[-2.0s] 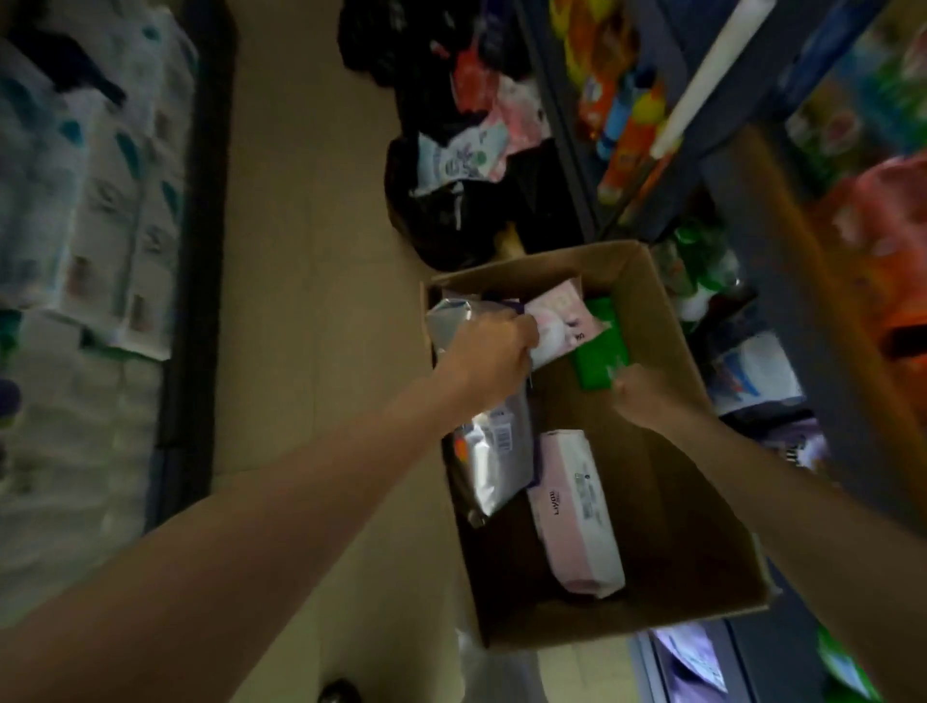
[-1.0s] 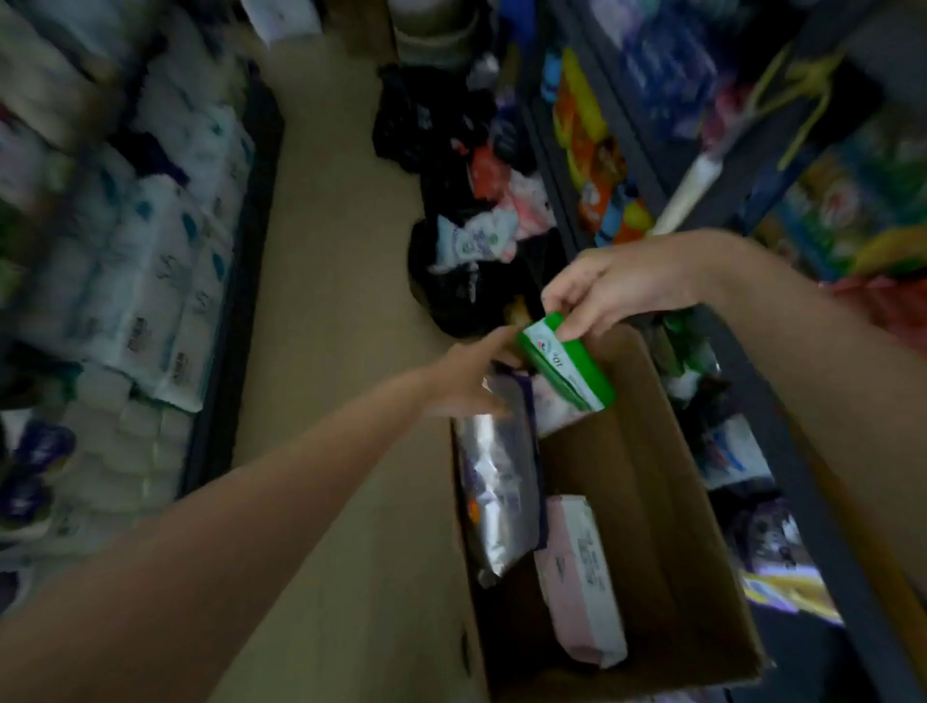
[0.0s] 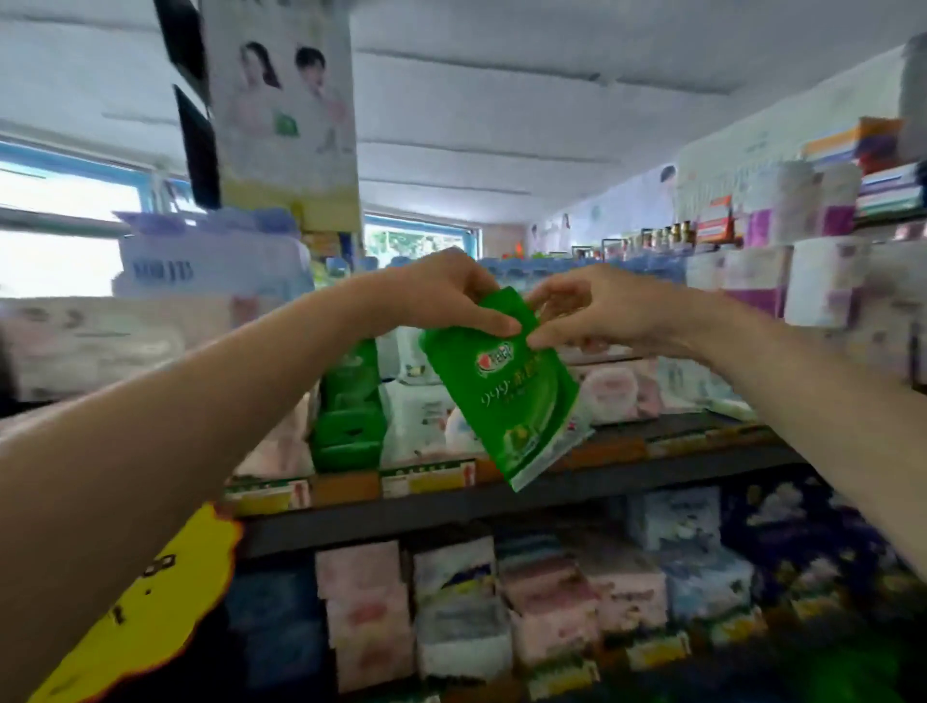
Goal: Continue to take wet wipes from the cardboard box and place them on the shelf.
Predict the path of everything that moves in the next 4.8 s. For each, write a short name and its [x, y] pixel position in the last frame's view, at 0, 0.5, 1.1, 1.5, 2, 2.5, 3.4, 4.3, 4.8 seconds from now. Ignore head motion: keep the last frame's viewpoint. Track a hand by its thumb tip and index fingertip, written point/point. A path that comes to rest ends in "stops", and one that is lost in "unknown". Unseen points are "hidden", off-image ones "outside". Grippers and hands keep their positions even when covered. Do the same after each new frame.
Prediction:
green wet wipes pouch: [507, 388] [447, 268] [421, 247] [388, 239] [353, 270] [351, 377] stops
green wet wipes pouch: [349, 438] [352, 428] [351, 365] [342, 372] [346, 379] [364, 429] hidden hidden hidden
left hand: [522, 330]/[507, 330] [366, 420]/[354, 408] [331, 387]/[338, 369] [327, 321]/[321, 326] [324, 357]/[336, 345] [303, 341]/[311, 337] [866, 545]/[871, 552] unknown
right hand: [523, 348]/[515, 318] [441, 232]/[442, 213] [435, 216]/[445, 212] [420, 218]/[422, 217] [383, 249]/[379, 245] [360, 302]/[364, 305] outside unknown

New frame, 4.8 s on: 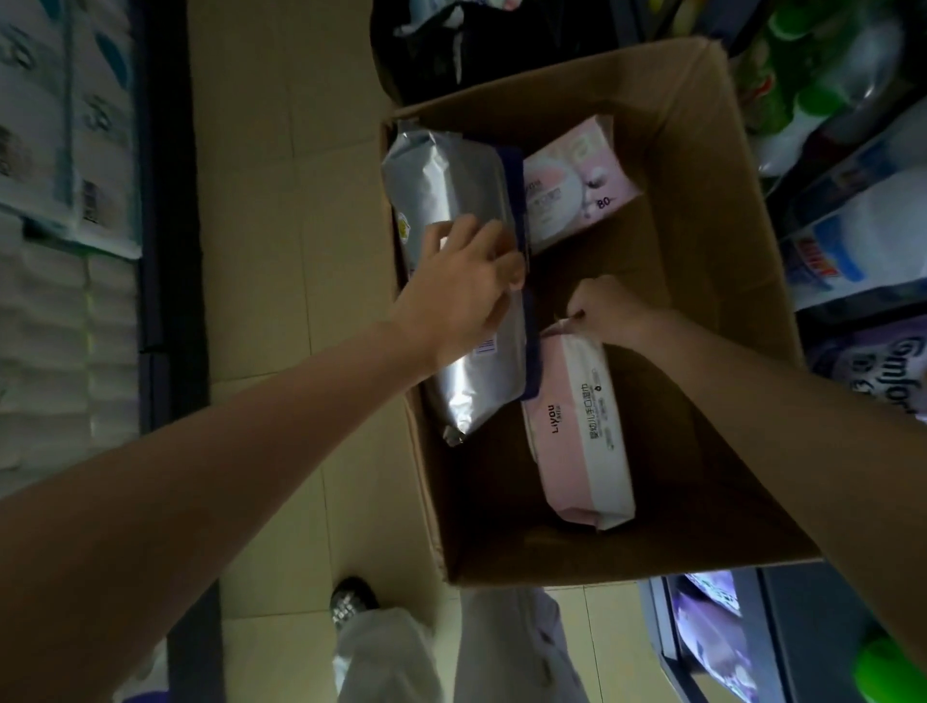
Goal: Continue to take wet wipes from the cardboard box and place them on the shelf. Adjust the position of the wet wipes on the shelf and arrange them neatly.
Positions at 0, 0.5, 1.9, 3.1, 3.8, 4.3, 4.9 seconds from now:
pink baby wipes pack: [579, 426] [646, 347] hidden hidden hidden hidden hidden
silver and navy kitchen wipes pack: [461, 275] [502, 329] hidden hidden hidden [505, 331] [505, 331]
left hand: [498, 296]/[499, 295] [540, 324]/[567, 233] unknown
right hand: [558, 328]/[574, 336] [676, 282]/[660, 270] unknown

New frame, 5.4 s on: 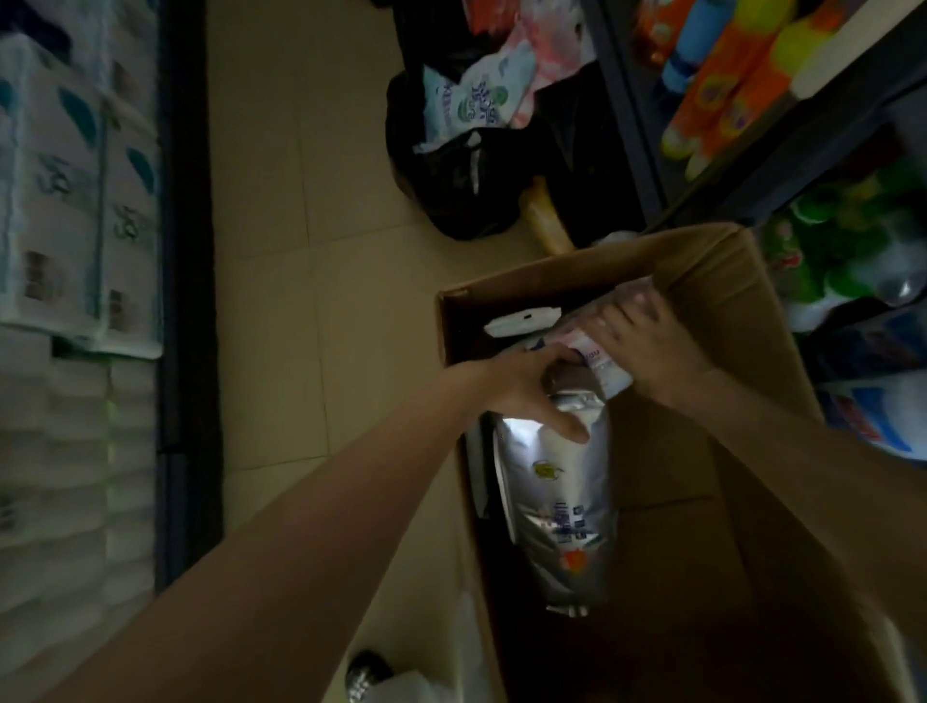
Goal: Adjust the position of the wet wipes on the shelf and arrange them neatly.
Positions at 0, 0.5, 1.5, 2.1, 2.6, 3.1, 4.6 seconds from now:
pink baby wipes pack: [597, 342] [625, 263] hidden hidden hidden hidden hidden
silver and navy kitchen wipes pack: [555, 486] [638, 556] hidden hidden hidden hidden [592, 491]
left hand: [587, 431]/[578, 350] [625, 472]/[593, 346] unknown
right hand: [664, 382]/[608, 323] [695, 336]/[678, 181] unknown

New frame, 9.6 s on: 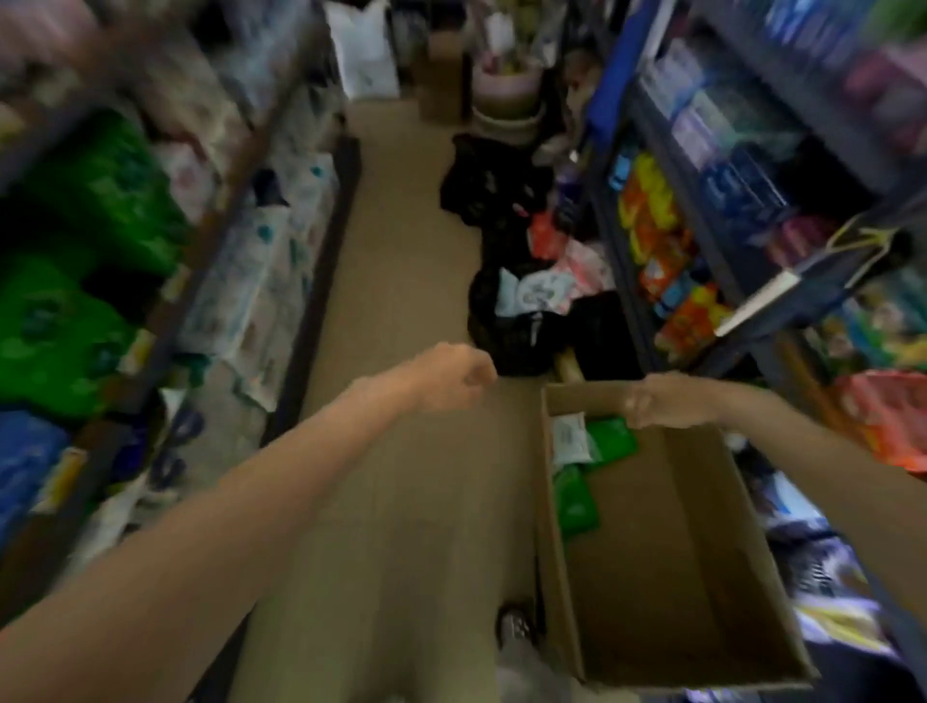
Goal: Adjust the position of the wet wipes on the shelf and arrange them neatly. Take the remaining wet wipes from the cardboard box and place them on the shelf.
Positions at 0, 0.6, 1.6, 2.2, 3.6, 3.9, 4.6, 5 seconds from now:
small white baby wipes packet: [571, 439] [569, 435] [552, 419] [550, 431] [561, 356] [534, 367] [446, 323] outside
small white baby wipes packet: hidden [567, 469] [576, 531] [630, 426] [580, 385] [543, 407] [457, 379] outside
green wet wipes pouch: [575, 500] [575, 500] [575, 500] [575, 500] [575, 500] [569, 492] [524, 311] outside
left hand: [472, 389]/[488, 376] [553, 419]/[555, 407] [564, 406]/[556, 407] [563, 419]/[564, 422] [582, 370]/[585, 372] [551, 393]/[548, 387] [462, 350]/[459, 346] outside
right hand: [625, 415]/[632, 426] [571, 448]/[574, 449] [570, 503]/[568, 496] [633, 404]/[628, 405] [614, 398]/[609, 393] [563, 491]/[577, 486] [527, 334]/[523, 307] outside

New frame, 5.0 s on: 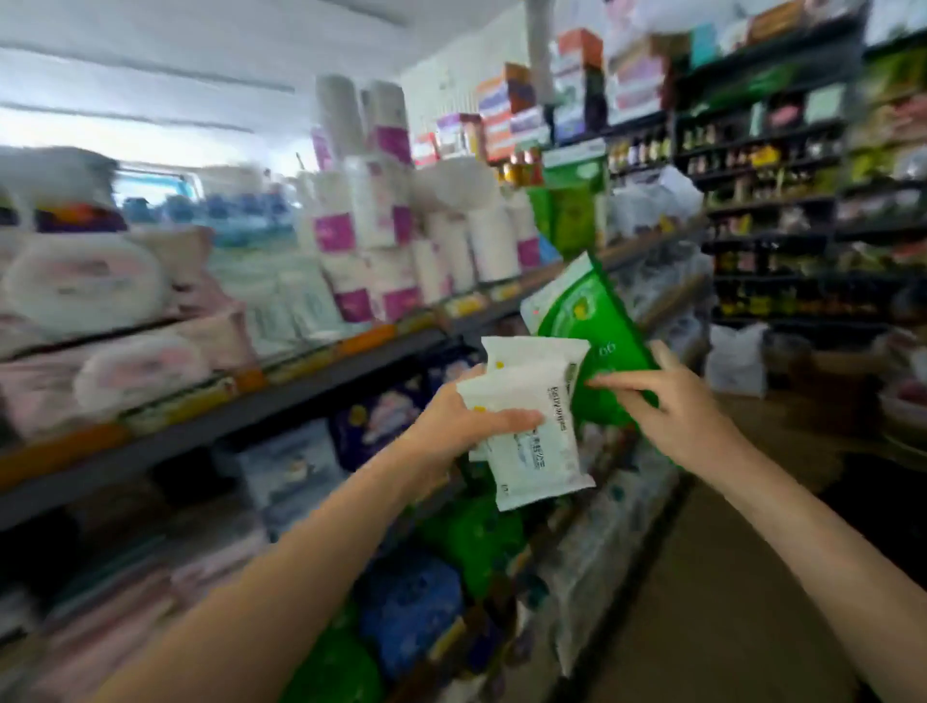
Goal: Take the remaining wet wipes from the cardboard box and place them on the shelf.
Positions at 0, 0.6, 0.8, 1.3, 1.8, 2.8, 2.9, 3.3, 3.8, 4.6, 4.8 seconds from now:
small white baby wipes packet: [536, 355] [298, 171] [287, 204] hidden hidden hidden hidden hidden hidden hidden hidden
small white baby wipes packet: [527, 435] [305, 226] [303, 256] [283, 316] [273, 309] hidden hidden hidden hidden hidden hidden
green wet wipes pouch: [591, 341] [318, 129] [298, 173] [264, 239] [251, 153] outside outside outside outside hidden hidden
left hand: [540, 428]/[530, 394] [316, 224]/[288, 176] [297, 247]/[265, 169] [255, 286]/[244, 270] [245, 240]/[262, 198] outside outside outside outside/[37, 374] outside outside
right hand: [601, 395]/[578, 387] [307, 231]/[327, 191] [297, 254]/[309, 225] [280, 283]/[286, 268] [284, 191]/[265, 185] outside outside outside [25, 388]/[49, 400] outside outside

